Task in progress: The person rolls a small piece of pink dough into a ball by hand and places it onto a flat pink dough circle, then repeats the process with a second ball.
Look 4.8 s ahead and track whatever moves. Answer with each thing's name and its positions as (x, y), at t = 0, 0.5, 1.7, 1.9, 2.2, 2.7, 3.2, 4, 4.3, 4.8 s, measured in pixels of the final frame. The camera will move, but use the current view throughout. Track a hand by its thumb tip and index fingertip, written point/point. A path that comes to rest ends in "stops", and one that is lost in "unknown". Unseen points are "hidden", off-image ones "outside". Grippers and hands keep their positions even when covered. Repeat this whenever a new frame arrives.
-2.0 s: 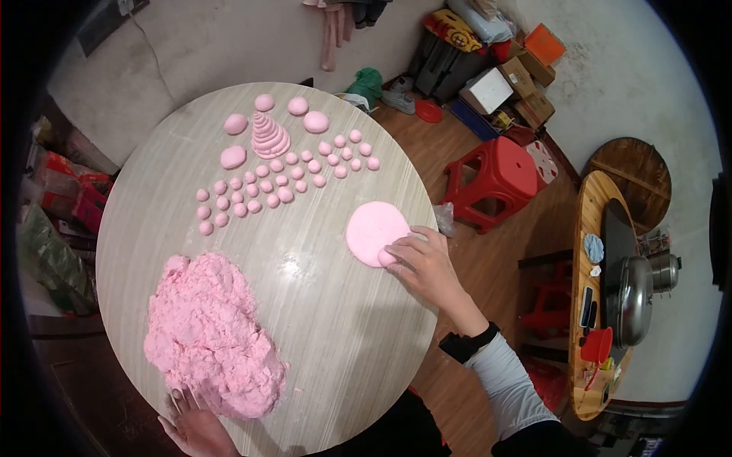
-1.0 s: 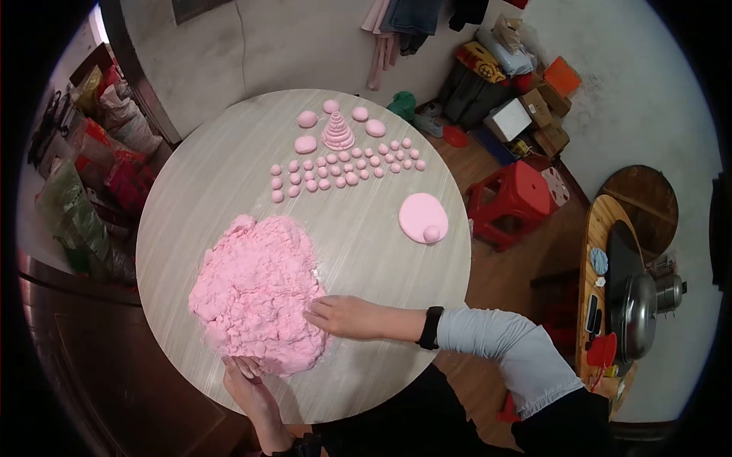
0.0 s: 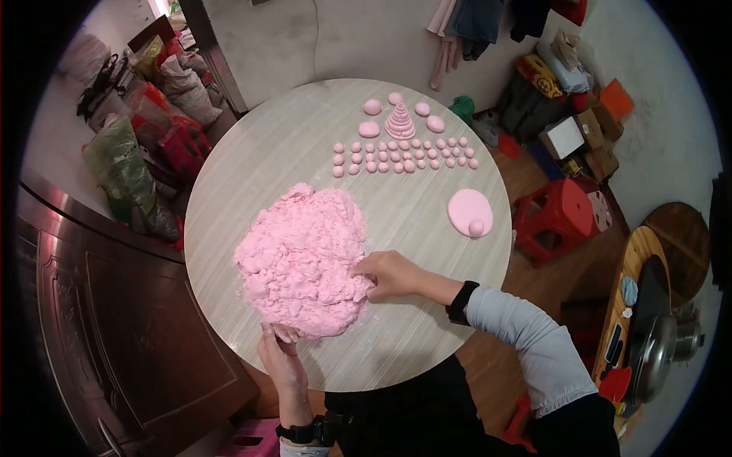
small pink dough ball: hidden (331, 278) (308, 308) (304, 308) (324, 298) hidden hidden hidden hidden hidden
left hand: (260, 323)/(282, 340) (284, 279)/(311, 275) (284, 275)/(296, 295) (283, 278)/(303, 276) (312, 270)/(337, 255) (289, 257)/(300, 285) (268, 270)/(316, 243) (391, 288)/(371, 256) (285, 274)/(312, 301) (263, 233)/(303, 219)
right hand: (372, 290)/(353, 272) (340, 290)/(324, 265) (363, 299)/(360, 279) (365, 286)/(360, 266) (330, 307)/(323, 291) (342, 277)/(329, 268) (297, 299)/(283, 277) (354, 228)/(292, 247) (373, 228)/(306, 242) (285, 341)/(255, 271)

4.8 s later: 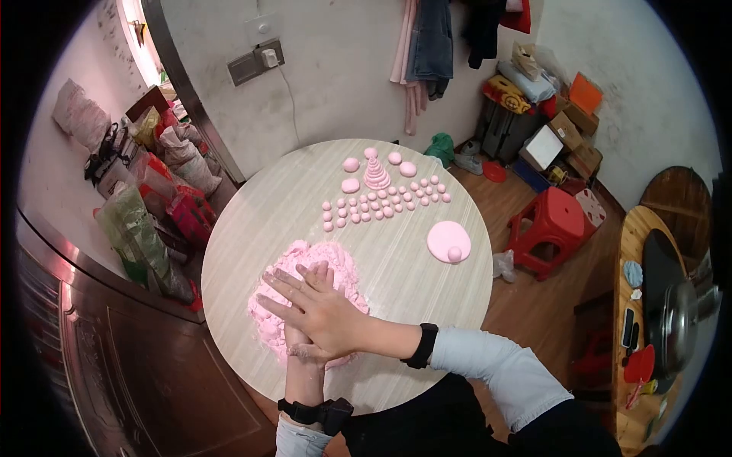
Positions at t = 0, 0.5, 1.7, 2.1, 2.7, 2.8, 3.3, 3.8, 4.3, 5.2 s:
left hand: (267, 277)/(297, 265) (285, 289)/(322, 279) (250, 301)/(310, 268) (246, 295)/(301, 265) (257, 334)/(292, 293) (248, 311)/(292, 275) (252, 307)/(307, 282) (253, 296)/(305, 265) (247, 312)/(286, 289) (252, 319)/(267, 278)
right hand: (286, 348)/(261, 298) (281, 323)/(285, 313) (263, 347)/(265, 314) (252, 351)/(267, 318) unknown

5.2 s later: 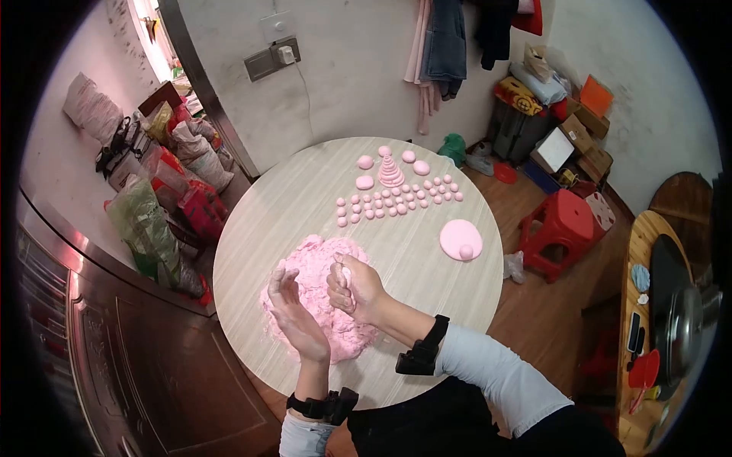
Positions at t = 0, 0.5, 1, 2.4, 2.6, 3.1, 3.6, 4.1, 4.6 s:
left hand: (267, 307)/(283, 268) (345, 292)/(345, 286) (284, 275)/(309, 295) (258, 266)/(277, 288) (264, 263)/(289, 254) (271, 282)/(309, 257) (291, 275)/(324, 250) (283, 284)/(308, 255) (287, 283)/(310, 259)
right hand: (341, 251)/(339, 282) (348, 257)/(294, 282) (326, 286)/(302, 289) (308, 299)/(303, 289) (280, 324)/(270, 295) (311, 243)/(322, 285) (282, 337)/(259, 282) (286, 303)/(276, 249) (271, 303)/(268, 247)

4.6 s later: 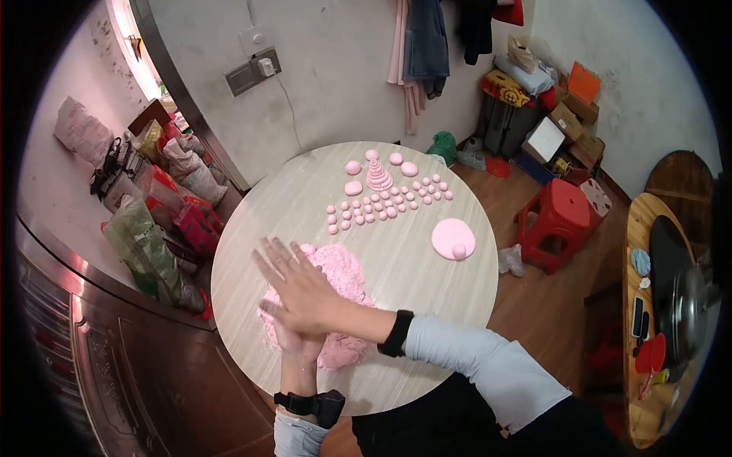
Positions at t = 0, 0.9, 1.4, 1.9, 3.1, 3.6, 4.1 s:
small pink dough ball: hidden hidden hidden hidden (271, 328) (292, 328) (284, 332)
left hand: (277, 295)/(299, 270) (273, 307)/(305, 279) (265, 311)/(286, 278) (291, 312)/(323, 280) (237, 347)/(214, 282) (268, 396)/(210, 290) (247, 356)/(214, 270)
right hand: (262, 316)/(255, 262) (272, 333)/(257, 283) (266, 340)/(251, 287) (263, 363)/(238, 313) (254, 324)/(244, 272) (287, 275)/(261, 252) (288, 296)/(257, 254)

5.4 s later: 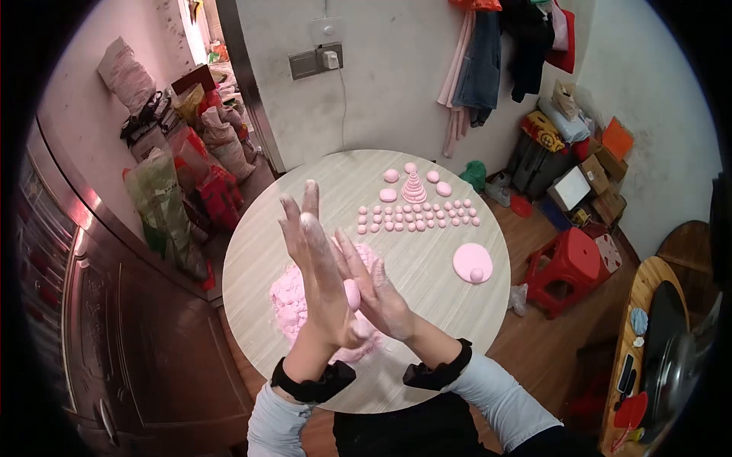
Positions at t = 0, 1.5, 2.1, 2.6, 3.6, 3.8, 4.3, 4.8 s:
small pink dough ball: (351, 295) (338, 325) (361, 325) (334, 330) (340, 327) (349, 328) (362, 330) (344, 320)
left hand: (395, 357)/(338, 227) (307, 389)/(239, 265) (318, 359)/(305, 234) (253, 348)/(240, 239) (280, 388)/(194, 279) (308, 427)/(207, 309) (280, 429)/(223, 280) (298, 346)/(268, 239)
right hand: (383, 253)/(337, 231) (364, 258)/(313, 224) (392, 260)/(350, 200) (348, 273)/(326, 230) (380, 297)/(326, 231) unknown

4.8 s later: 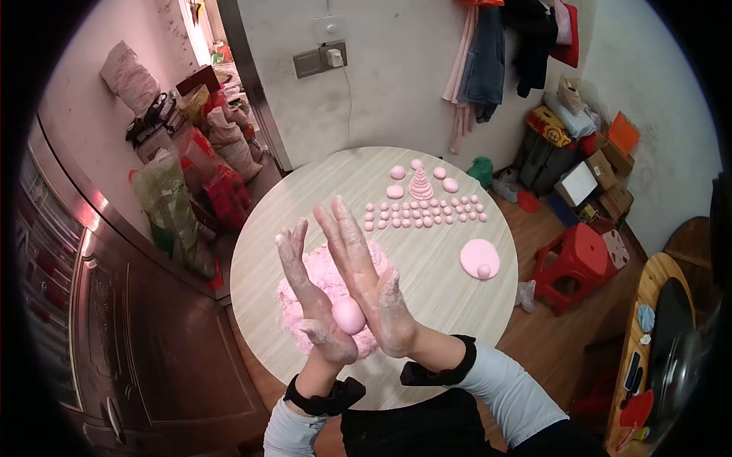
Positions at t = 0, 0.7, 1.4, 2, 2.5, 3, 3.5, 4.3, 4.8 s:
small pink dough ball: (349, 315) (351, 321) (352, 324) (353, 327) (353, 329) (354, 323) (375, 319) (504, 271) (503, 262)
left hand: (303, 341)/(273, 236) (305, 278)/(339, 242) (322, 278)/(356, 255) (331, 281)/(365, 256) (335, 281)/(370, 261) (322, 282)/(358, 259) (337, 282)/(369, 262) (336, 274)/(351, 268) (288, 281)/(299, 279)
right hand: (391, 264)/(338, 201) (328, 290)/(328, 215) (332, 280)/(316, 227) (332, 288)/(300, 255) (347, 269)/(306, 243) (361, 308)/(346, 291) (392, 343)/(383, 306) (500, 278)/(503, 264) (502, 269)/(504, 255)

